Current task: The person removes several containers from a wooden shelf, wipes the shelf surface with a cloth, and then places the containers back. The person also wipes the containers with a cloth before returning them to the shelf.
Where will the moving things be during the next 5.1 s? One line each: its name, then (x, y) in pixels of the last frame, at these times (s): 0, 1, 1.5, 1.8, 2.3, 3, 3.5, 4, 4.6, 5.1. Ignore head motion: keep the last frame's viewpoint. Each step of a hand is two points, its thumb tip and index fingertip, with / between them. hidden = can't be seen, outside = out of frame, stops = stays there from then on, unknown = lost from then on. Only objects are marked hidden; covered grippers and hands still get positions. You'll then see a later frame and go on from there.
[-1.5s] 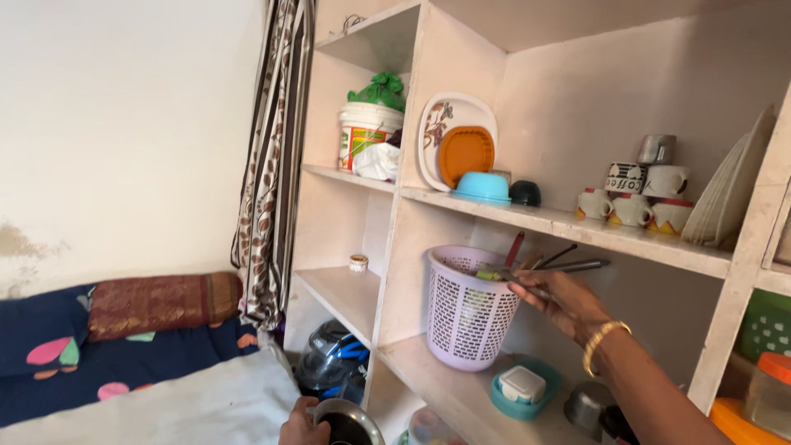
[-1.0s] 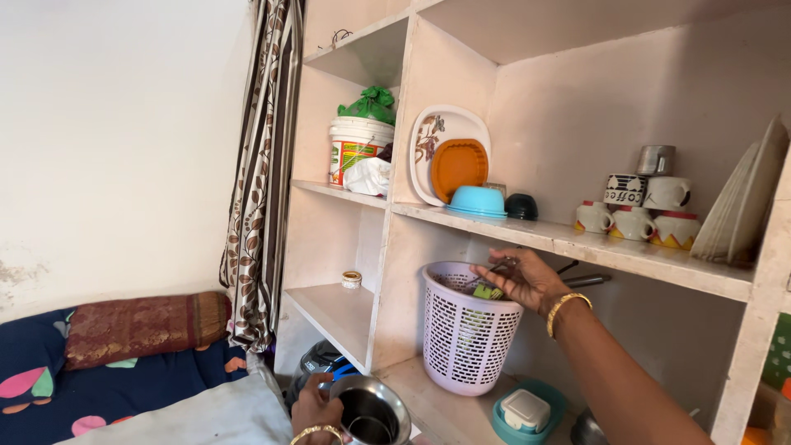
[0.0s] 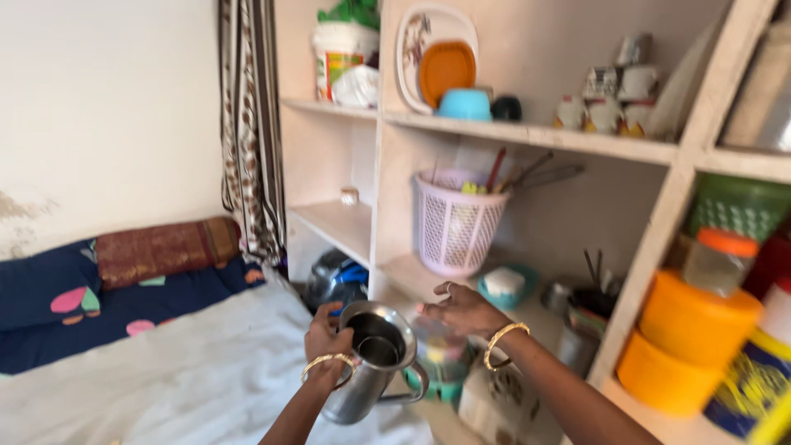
steel jug: (368, 361) outside outside stops
left hand: (345, 330)/(339, 304) outside outside outside outside outside outside outside outside outside
right hand: (419, 307)/(437, 293) outside outside outside outside outside outside outside outside outside

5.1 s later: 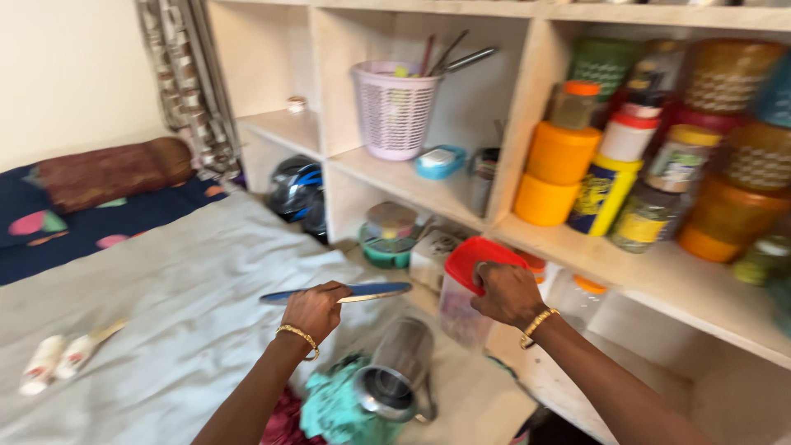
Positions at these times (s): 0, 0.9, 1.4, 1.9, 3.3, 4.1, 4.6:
round mesh screen with yellow handle: (336, 293) (221, 423) (198, 413) stops
plastic container with red lid: (475, 292) (335, 379) (311, 358) stops
clear jar with light orange lid: (576, 303) (576, 303) (576, 303) (576, 303) (579, 344) (355, 297) (275, 307)
left hand: (335, 302)/(348, 295) (307, 382)/(291, 356) (429, 346)/(424, 315) (528, 315)/(525, 285) (514, 332)/(516, 305) (311, 312)/(306, 282) (220, 418)/(202, 368)
right hand: (479, 301)/(484, 287) (356, 398)/(364, 384) (526, 354)/(536, 344) (594, 337)/(606, 304) (575, 365)/(582, 323) (363, 322)/(378, 258) (256, 342)/(265, 271)

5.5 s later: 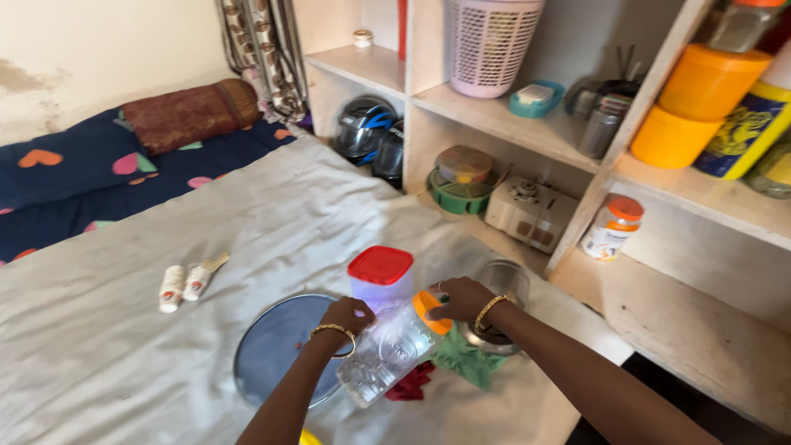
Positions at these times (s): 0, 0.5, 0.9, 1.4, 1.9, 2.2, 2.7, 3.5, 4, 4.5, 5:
clear jar with light orange lid: (393, 350) (376, 341) stops
white-labelled jar with dark orange lid: (612, 227) (612, 227) (612, 227) (612, 227) (612, 227) (612, 227) (611, 236) (647, 283) (643, 281) (479, 380) (449, 375)
left hand: (376, 324)/(370, 316) (486, 290)/(485, 262) (561, 270)/(560, 243) (581, 266)/(585, 240) (579, 253)/(587, 234) (577, 251)/(586, 230) (574, 253)/(587, 233) (585, 248)/(592, 225) (556, 267)/(556, 234) (441, 372)/(438, 309) (469, 394)/(435, 323)
right hand: (428, 319)/(430, 288) (577, 279)/(584, 277) (652, 278)/(661, 265) (627, 264)/(640, 229) (609, 263)/(622, 226) (612, 242)/(633, 210) (604, 247)/(622, 223) (627, 285)/(653, 249) (644, 286)/(632, 238) (484, 383)/(471, 317) (452, 327)/(454, 305)

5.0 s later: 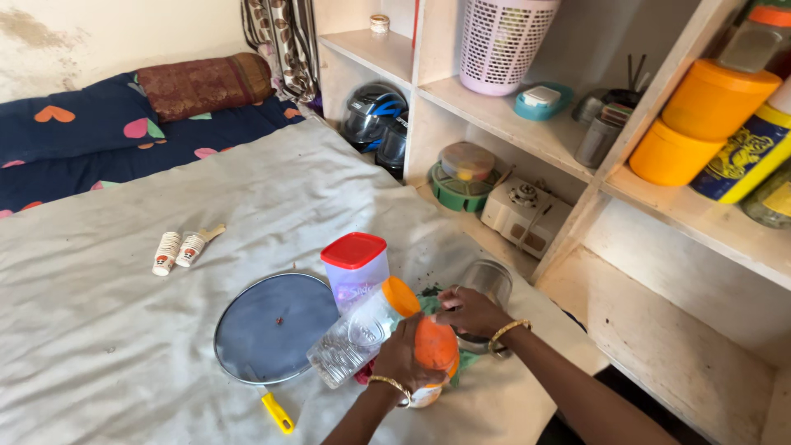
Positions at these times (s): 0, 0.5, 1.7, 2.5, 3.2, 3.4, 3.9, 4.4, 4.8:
clear jar with light orange lid: (362, 333) (350, 322) (303, 302) stops
white-labelled jar with dark orange lid: (426, 361) (396, 358) (353, 351) (351, 370) (358, 376) (363, 373) (358, 374) (356, 376) (358, 381)
dark red cloth: (366, 372) hidden (391, 338) (369, 333) (369, 329) (379, 341) (371, 334) (375, 338) (365, 367)
left hand: (444, 380)/(421, 313) (404, 375)/(370, 317) (366, 357)/(334, 312) (371, 373)/(345, 319) (374, 394)/(363, 332) (375, 395)/(365, 332) (374, 396)/(365, 331) (372, 402)/(353, 325) (370, 406)/(347, 325)
right hand: (436, 319)/(442, 299) (373, 302)/(394, 283) (393, 352)/(400, 348) (356, 362)/(355, 353) (369, 381)/(371, 371) (401, 367)/(403, 356) (374, 386)/(377, 379) (360, 390)/(358, 379) (351, 354)/(354, 348)

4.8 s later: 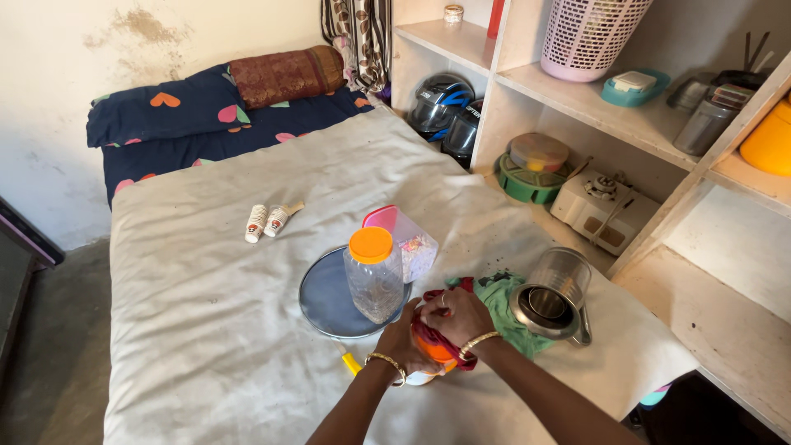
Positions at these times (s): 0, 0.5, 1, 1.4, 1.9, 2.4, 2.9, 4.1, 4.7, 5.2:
dark red cloth: (445, 331) (445, 327) (433, 313) (441, 320) (474, 334) (467, 328) (473, 342) (465, 333) stops
left hand: (441, 373)/(418, 297) (443, 364)/(419, 297) (445, 365)/(424, 298) (441, 361)/(422, 296) (447, 363)/(439, 303) (450, 362)/(436, 303) (437, 361)/(423, 290) (441, 346)/(436, 295) (442, 352)/(441, 293) (452, 353)/(438, 298)
right hand: (425, 322)/(427, 317) (426, 305)/(430, 301) (430, 318)/(430, 314) (428, 307)/(429, 303) (474, 324)/(480, 322) (467, 318)/(478, 318) (483, 335)/(487, 335) (443, 294)/(442, 289) (451, 294)/(450, 288) (473, 318)/(480, 319)

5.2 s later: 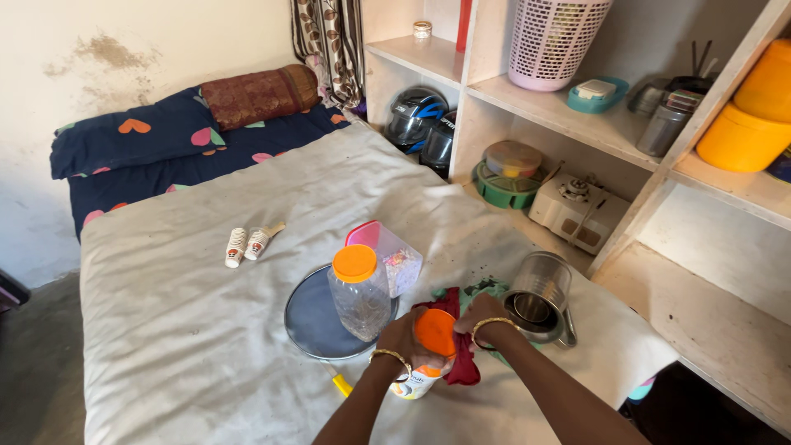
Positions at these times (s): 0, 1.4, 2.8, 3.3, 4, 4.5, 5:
dark red cloth: (459, 340) (459, 336) (470, 340) (464, 342) (458, 353) (457, 343) (462, 376)
left hand: (443, 365)/(425, 311) (437, 372)/(426, 317) (455, 381)/(430, 323) (433, 391)/(432, 327) (446, 384)/(418, 321) (456, 389)/(423, 324) (461, 385)/(419, 324)
right hand: (462, 328)/(469, 328) (444, 317)/(448, 310) (478, 324)/(479, 318) (456, 331)/(453, 322) (430, 323)/(430, 318) (455, 335)/(463, 333) (476, 381)/(476, 381)

